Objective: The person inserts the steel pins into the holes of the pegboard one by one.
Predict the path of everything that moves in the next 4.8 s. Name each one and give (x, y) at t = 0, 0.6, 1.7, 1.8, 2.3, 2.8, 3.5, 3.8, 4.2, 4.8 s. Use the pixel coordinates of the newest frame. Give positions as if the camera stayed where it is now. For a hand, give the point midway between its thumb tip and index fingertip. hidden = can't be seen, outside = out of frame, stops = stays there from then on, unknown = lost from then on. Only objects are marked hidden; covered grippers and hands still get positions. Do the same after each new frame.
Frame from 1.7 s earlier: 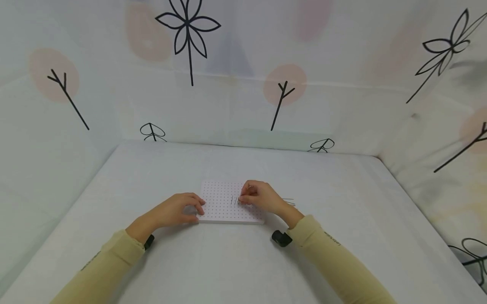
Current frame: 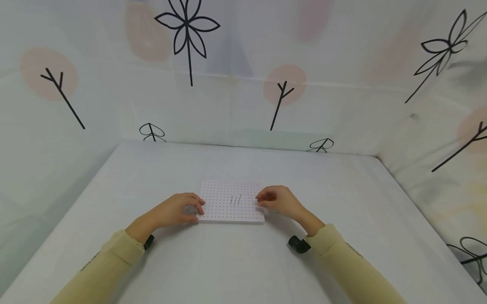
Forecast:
thin steel pin: (285, 198) (285, 198) (285, 198) (285, 198) (281, 198) (281, 199) (280, 194) (277, 193) (273, 194) (264, 199)
right hand: (265, 203) (275, 205) (291, 201) (291, 200) (290, 200) (289, 201) (289, 196) (287, 194) (281, 195) (274, 199)

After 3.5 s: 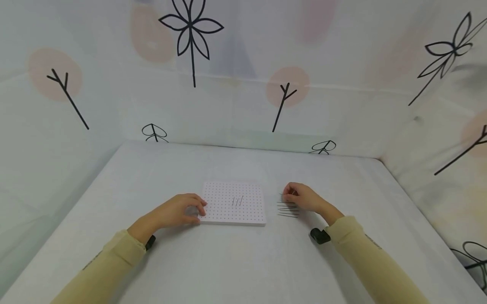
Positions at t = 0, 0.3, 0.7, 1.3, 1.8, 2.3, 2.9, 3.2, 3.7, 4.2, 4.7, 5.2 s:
thin steel pin: (283, 196) (280, 195) (277, 196) (268, 201) (259, 204) (250, 205) (241, 206) (238, 206) (235, 205) stops
right hand: (291, 197) (290, 196) (284, 197) (276, 200) (268, 203) (259, 204) (249, 205) (247, 206) (244, 206) stops

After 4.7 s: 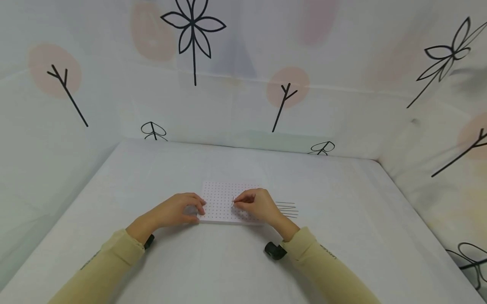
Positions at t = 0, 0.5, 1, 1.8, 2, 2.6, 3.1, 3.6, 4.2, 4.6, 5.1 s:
thin steel pin: (286, 213) (286, 213) (286, 213) (286, 213) (286, 213) (286, 213) (286, 213) (285, 213) (283, 211) (281, 207) (274, 206)
right hand: (241, 206) (241, 207) (248, 206) (270, 206) (274, 207) (287, 213) (294, 218) (292, 219) (292, 214) (289, 208) (280, 206)

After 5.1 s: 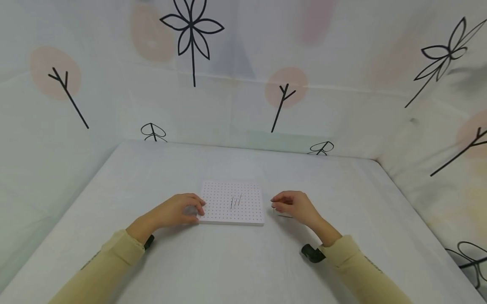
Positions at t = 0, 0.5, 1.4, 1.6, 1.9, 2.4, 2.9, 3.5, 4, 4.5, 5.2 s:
thin steel pin: (272, 206) (263, 206) (245, 207) (241, 207) (236, 207) (232, 206) stops
right hand: (279, 206) (270, 205) (252, 206) (248, 206) (243, 206) (240, 207) (240, 206) (240, 207) (239, 208) (242, 208) (260, 209)

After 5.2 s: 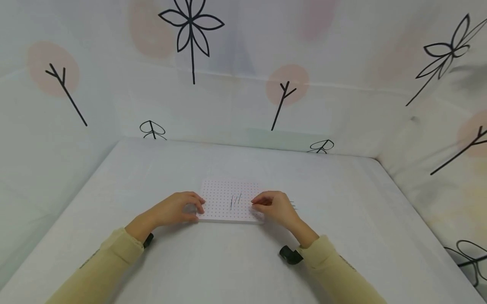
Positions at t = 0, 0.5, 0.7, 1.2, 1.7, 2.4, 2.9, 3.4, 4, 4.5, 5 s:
thin steel pin: (289, 216) (289, 216) (289, 216) (289, 216) (289, 216) (284, 219) (283, 215) (278, 208) (272, 205) (264, 203) (256, 203)
right hand: (260, 207) (271, 207) (275, 207) (284, 211) (291, 216) (290, 220) (291, 215) (286, 209) (279, 203) (272, 202) (264, 200)

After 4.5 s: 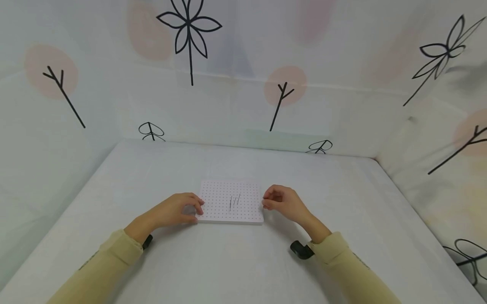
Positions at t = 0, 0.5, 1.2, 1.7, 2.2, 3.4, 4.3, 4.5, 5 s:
thin steel pin: (263, 203) (255, 203) (242, 204) (238, 203) (236, 203) stops
right hand: (271, 202) (263, 201) (250, 202) (247, 201) (244, 201) (249, 203) (267, 205) (273, 205) (283, 208)

